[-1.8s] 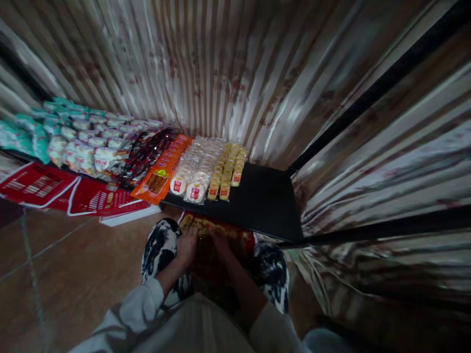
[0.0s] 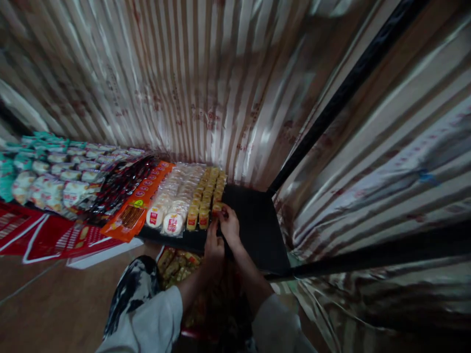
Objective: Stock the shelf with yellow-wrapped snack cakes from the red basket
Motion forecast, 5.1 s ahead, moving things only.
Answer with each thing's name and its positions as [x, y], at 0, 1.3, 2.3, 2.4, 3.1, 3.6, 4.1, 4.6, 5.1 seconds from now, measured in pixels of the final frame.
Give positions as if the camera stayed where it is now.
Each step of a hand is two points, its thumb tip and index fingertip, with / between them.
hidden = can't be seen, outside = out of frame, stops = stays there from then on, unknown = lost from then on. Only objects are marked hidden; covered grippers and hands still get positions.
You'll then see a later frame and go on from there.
yellow-wrapped snack cake: hidden hidden hidden hidden hidden [188, 269] [200, 277] [211, 263] [219, 217]
left hand: [219, 239]/[218, 221] [219, 236]/[220, 216] [173, 269]/[171, 255] [173, 268]/[170, 254] [172, 266]/[176, 259] [178, 280]/[181, 263] [188, 268]/[188, 259] [206, 263]/[210, 249] [218, 243]/[217, 227]
right hand: [219, 212]/[220, 206] [223, 219]/[222, 210] [181, 271]/[176, 263] [179, 271]/[174, 267] [183, 258]/[180, 262] [196, 275]/[196, 263] [205, 283]/[205, 268] [215, 271]/[215, 260] [221, 223]/[222, 217]

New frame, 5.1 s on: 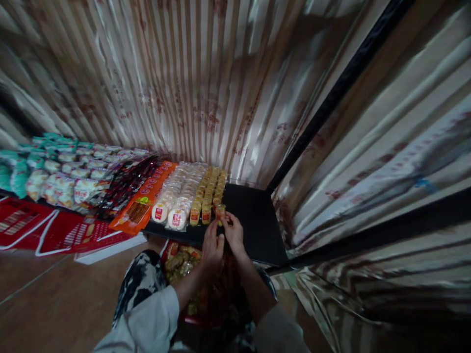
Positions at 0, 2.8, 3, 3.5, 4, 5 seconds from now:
yellow-wrapped snack cake: [220, 213] [218, 204] stops
left hand: [220, 236]/[219, 222] [227, 224]/[221, 213] [227, 224]/[222, 212] [227, 222]/[222, 212] [227, 223]/[222, 212] [224, 225]/[224, 211]
right hand: [223, 218]/[223, 213] [233, 188]/[225, 187] [233, 185]/[224, 185] [236, 185]/[227, 184] [230, 182]/[223, 181] [223, 201]/[221, 198]

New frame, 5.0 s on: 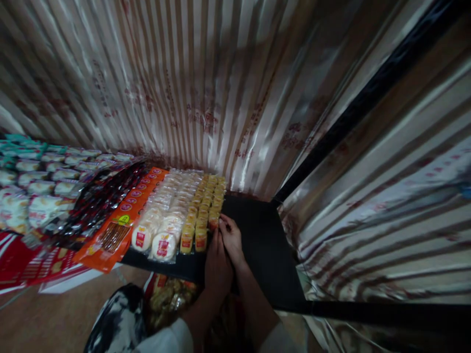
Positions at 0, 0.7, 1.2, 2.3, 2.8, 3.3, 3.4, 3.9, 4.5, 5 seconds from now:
yellow-wrapped snack cake: hidden hidden hidden hidden hidden [163, 306] [169, 307] [213, 257] [213, 235] [212, 234]
left hand: [222, 253]/[222, 233] [223, 258]/[224, 242] [171, 306]/[175, 293] [163, 282]/[167, 275] [161, 279]/[164, 268] [156, 305]/[158, 288] [161, 304]/[163, 286] [206, 282]/[208, 265] [215, 259]/[214, 243] [214, 258]/[214, 242]
right hand: [220, 220]/[219, 216] [227, 244]/[223, 236] [178, 311]/[171, 305] unknown

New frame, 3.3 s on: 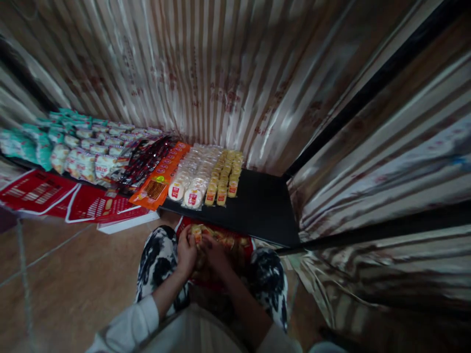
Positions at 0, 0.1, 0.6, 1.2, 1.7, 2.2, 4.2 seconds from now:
yellow-wrapped snack cake: [197, 234] [201, 233] [233, 205] [231, 196] stops
left hand: [190, 235]/[190, 227] [195, 233]/[195, 225] [229, 221]/[230, 211] [234, 210]/[233, 200] [234, 209]/[233, 200] [234, 210]/[233, 200] [204, 251]/[207, 241]
right hand: [199, 240]/[198, 236] [204, 241]/[202, 235] [235, 211]/[236, 204] [234, 199]/[236, 193] [235, 199]/[235, 193] [235, 199]/[236, 192] [213, 242]/[209, 245]

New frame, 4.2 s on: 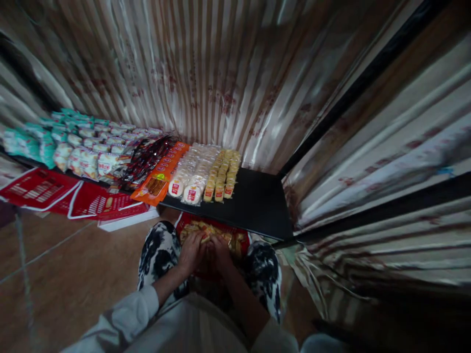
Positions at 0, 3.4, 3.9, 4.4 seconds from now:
yellow-wrapped snack cake: [207, 236] [228, 197] stops
yellow-wrapped snack cake: hidden hidden [211, 230] [223, 230]

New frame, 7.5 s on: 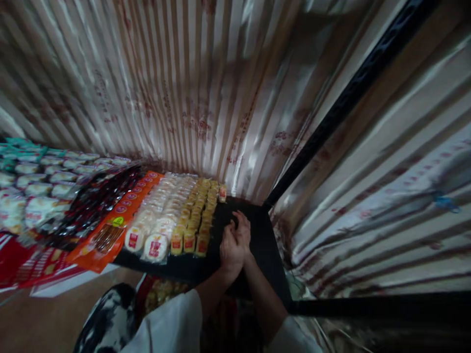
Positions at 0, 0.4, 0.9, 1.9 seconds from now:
left hand: [239, 239]/[238, 230] [208, 334]/[218, 319] [158, 338]/[166, 320] outside
right hand: [234, 225]/[232, 218] [213, 293]/[210, 281] [175, 335]/[169, 321] outside/[183, 341]

